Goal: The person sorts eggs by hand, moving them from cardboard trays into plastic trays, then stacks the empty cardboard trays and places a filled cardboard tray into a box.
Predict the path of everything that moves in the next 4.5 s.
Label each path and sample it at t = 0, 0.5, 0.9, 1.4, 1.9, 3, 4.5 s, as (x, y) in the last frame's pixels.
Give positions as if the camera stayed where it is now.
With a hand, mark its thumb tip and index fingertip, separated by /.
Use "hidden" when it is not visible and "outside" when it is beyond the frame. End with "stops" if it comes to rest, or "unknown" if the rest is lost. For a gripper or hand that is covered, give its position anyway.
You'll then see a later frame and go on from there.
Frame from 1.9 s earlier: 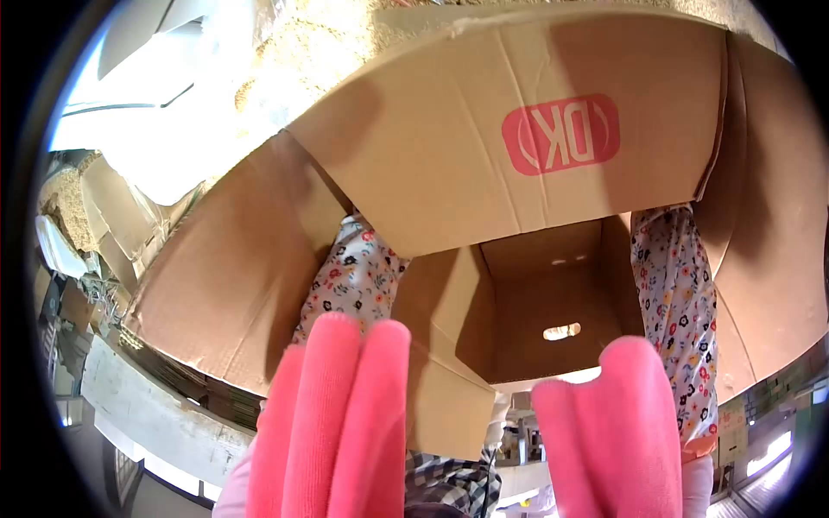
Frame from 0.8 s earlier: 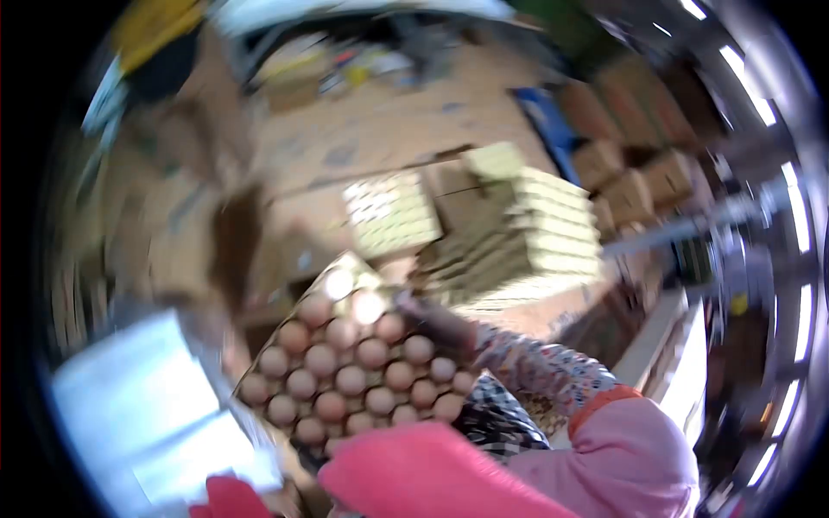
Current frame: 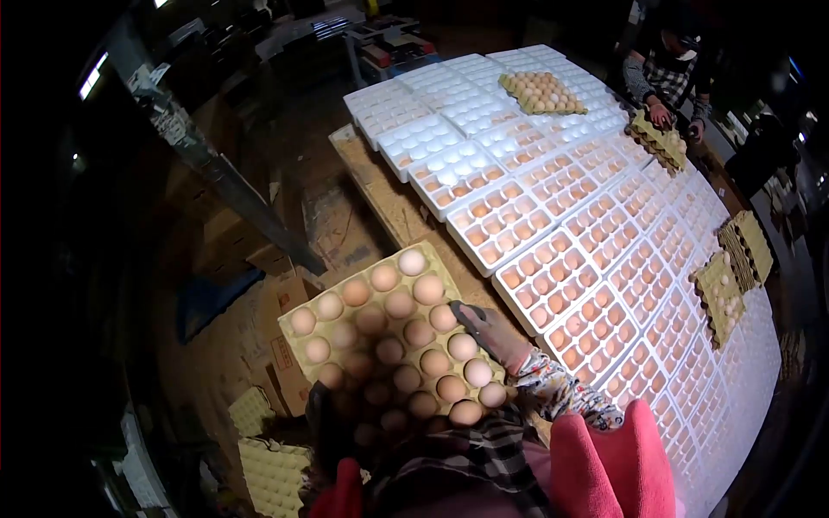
yellow-green cardboard egg tray: (389, 343) (528, 224) stops
left hand: (365, 390)/(363, 385) (500, 177)/(509, 179) (456, 208)/(479, 191) (479, 192)/(497, 182) (490, 185)/(509, 175) (475, 131)/(483, 129) (503, 118)/(517, 111)
right hand: (463, 329)/(457, 308) (576, 252)/(575, 253) (476, 207)/(493, 188) (495, 189)/(507, 193) (515, 180)/(529, 170) (454, 157)/(474, 150) (550, 153)/(564, 146)

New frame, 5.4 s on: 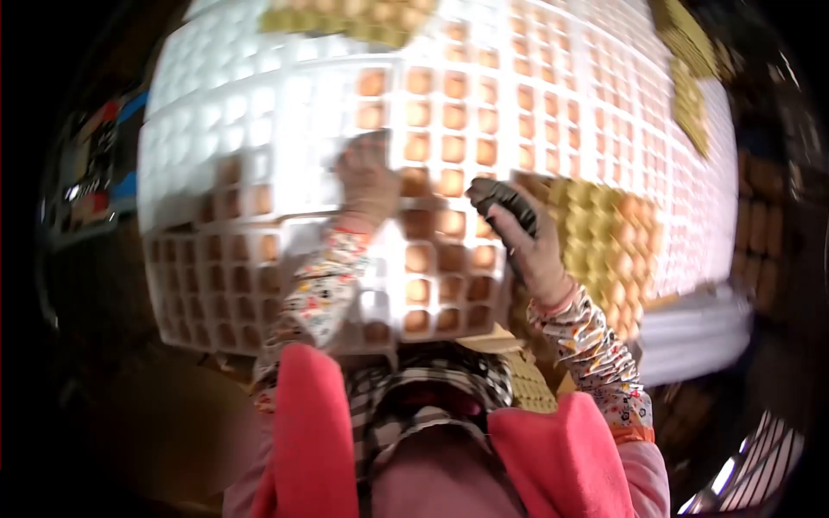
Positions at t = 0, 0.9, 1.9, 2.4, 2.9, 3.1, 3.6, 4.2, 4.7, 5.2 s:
left hand: (383, 176)/(374, 142) (661, 213)/(646, 192) (370, 354)/(340, 350) (315, 292)/(292, 276) (620, 308)/(629, 278) (632, 281)/(633, 254) (641, 275)/(638, 250) (572, 345)/(557, 306) (333, 300)/(322, 258) (319, 228)/(298, 204)
right hand: (490, 211)/(483, 190) (686, 226)/(685, 212) (565, 329)/(552, 287) (314, 288)/(313, 271) (663, 294)/(671, 273) (650, 277)/(652, 250) (651, 302)/(652, 276) (644, 305)/(646, 280) (347, 269)/(348, 228) (347, 224)/(349, 199)

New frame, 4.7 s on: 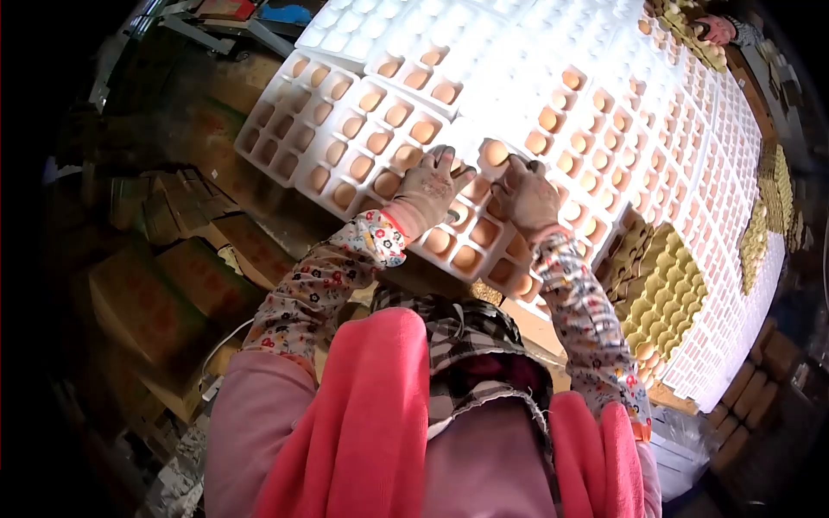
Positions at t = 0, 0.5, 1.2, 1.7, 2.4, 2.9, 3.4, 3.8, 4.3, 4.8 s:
yellow-green cardboard egg tray: (654, 298) (654, 298) (654, 298) (654, 298) (654, 298) (654, 298) (643, 308) (698, 337) (691, 339) (691, 339)
yellow-green cardboard egg tray: hidden hidden hidden hidden hidden hidden (623, 287) (636, 309) (637, 308) (545, 220)
brown egg: hidden hidden (658, 385) (668, 401) hidden hidden hidden hidden hidden hidden
brown egg: hidden hidden (660, 345) (653, 367) hidden hidden hidden hidden hidden hidden
brown egg: (650, 357) (650, 357) (650, 357) (672, 361) hidden hidden hidden hidden hidden hidden
pale egg: (656, 364) (656, 364) (656, 364) (678, 377) (610, 216) hidden hidden hidden hidden hidden
left hand: (452, 208)/(467, 168) (484, 143)/(483, 114) (672, 366)/(668, 348) (683, 373)/(682, 357) (501, 134)/(502, 102) (534, 56)/(532, 36) (588, 119)/(584, 94) (595, 295)/(614, 280) (637, 298)/(627, 282) (511, 173)/(501, 169)
right hand: (497, 185)/(514, 157) (539, 147)/(540, 134) (667, 396)/(670, 383) (683, 395)/(684, 369) (619, 231)/(618, 206) (556, 39)/(554, 36) (599, 335)/(646, 326) (672, 388)/(704, 376) (669, 338)/(663, 325) (587, 275)/(597, 260)

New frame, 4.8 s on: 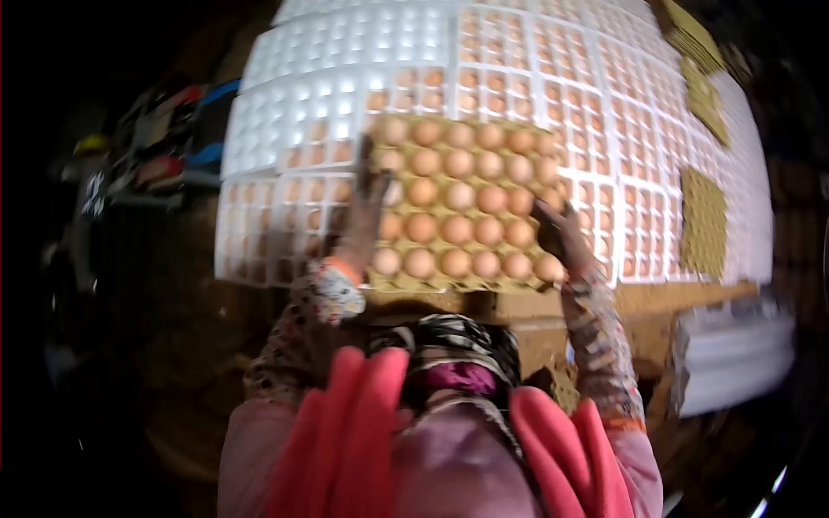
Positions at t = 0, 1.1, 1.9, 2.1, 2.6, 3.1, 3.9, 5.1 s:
yellow-green cardboard egg tray: (466, 203) (430, 203) stops
left hand: (391, 184)/(394, 187) (495, 279)/(502, 260) (474, 206)/(473, 185) (483, 223)/(466, 180) (232, 167)/(213, 161) (233, 127)/(228, 118) (302, 234)/(310, 218) (284, 166)/(292, 130)
right hand: (535, 226)/(538, 208) (618, 310)/(597, 294) (538, 231)/(538, 196) (513, 228)/(506, 182) (284, 192)/(298, 154) (229, 124)/(231, 116) (375, 248)/(378, 234) (322, 139)/(325, 109)

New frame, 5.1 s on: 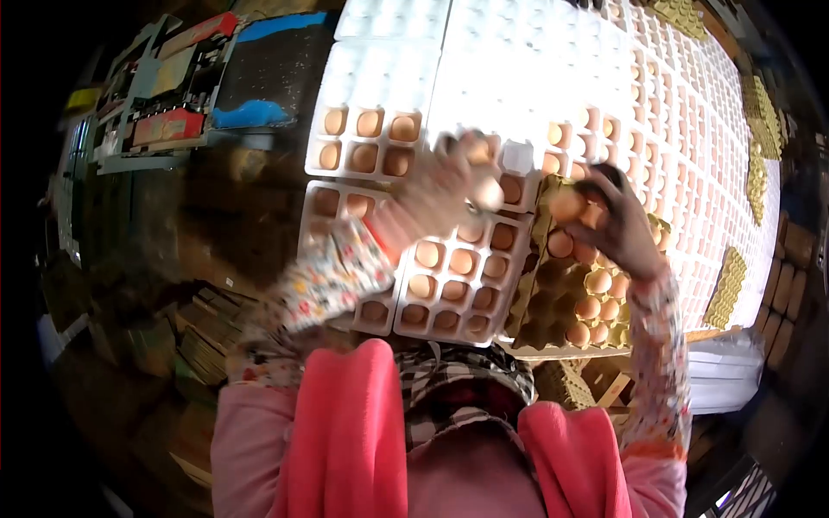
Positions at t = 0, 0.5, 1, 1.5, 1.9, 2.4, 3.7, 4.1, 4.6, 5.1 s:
brown egg: hidden hidden hidden hidden (568, 209) (568, 209) (599, 209) (585, 234) (608, 250) (363, 157)
brown egg: hidden hidden hidden hidden (592, 218) (592, 218) (592, 218) (608, 205) (621, 242) (377, 137)
brown egg: hidden hidden hidden hidden (614, 225) (614, 225) (614, 225) (614, 225) (640, 214) (353, 107)
left hand: (479, 220)/(491, 164) (505, 109)/(505, 79) (563, 267)/(571, 235) (587, 262)/(604, 230) (593, 334)/(600, 300) (549, 223)/(520, 177) (621, 210)/(613, 196) (621, 227)/(617, 199) (662, 216)/(640, 213) (335, 106)/(362, 109)
right hand: (571, 225)/(581, 183) (532, 87)/(528, 74) (577, 362)/(584, 342) (645, 347)/(637, 343) (630, 356)/(641, 328) (627, 324)/(634, 297) (607, 302)/(611, 281) (619, 272)/(628, 249) (641, 247)/(643, 219) (457, 135)/(452, 95)

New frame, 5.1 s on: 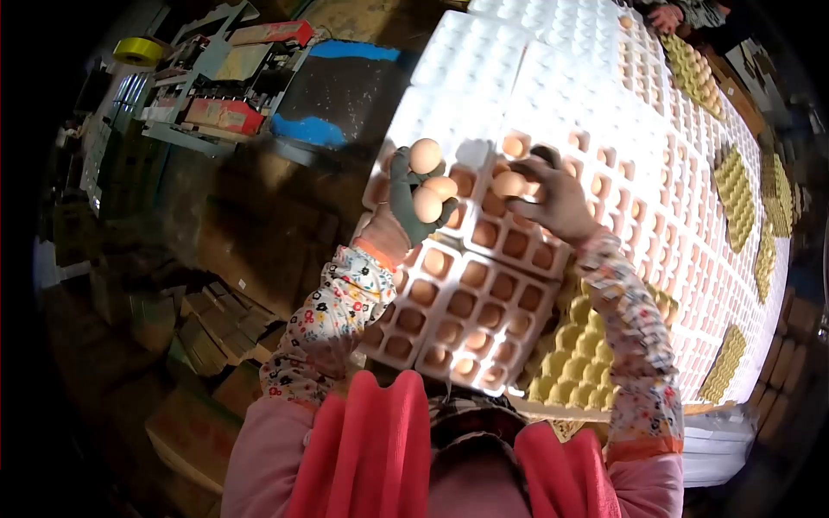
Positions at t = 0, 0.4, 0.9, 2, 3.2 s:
brown egg: (426, 205) (407, 180) hidden hidden hidden
brown egg: (442, 189) (426, 162) hidden hidden hidden
brown egg: (425, 155) (413, 140) hidden hidden hidden
left hand: (412, 152)/(436, 161) (411, 132)/(423, 145) (450, 149)/(446, 127) (664, 326)/(658, 295) (408, 114)/(430, 78)
right hand: (515, 204)/(516, 167) (428, 97)/(430, 84) (565, 214)/(571, 188) (690, 340)/(695, 325) (570, 173)/(582, 155)

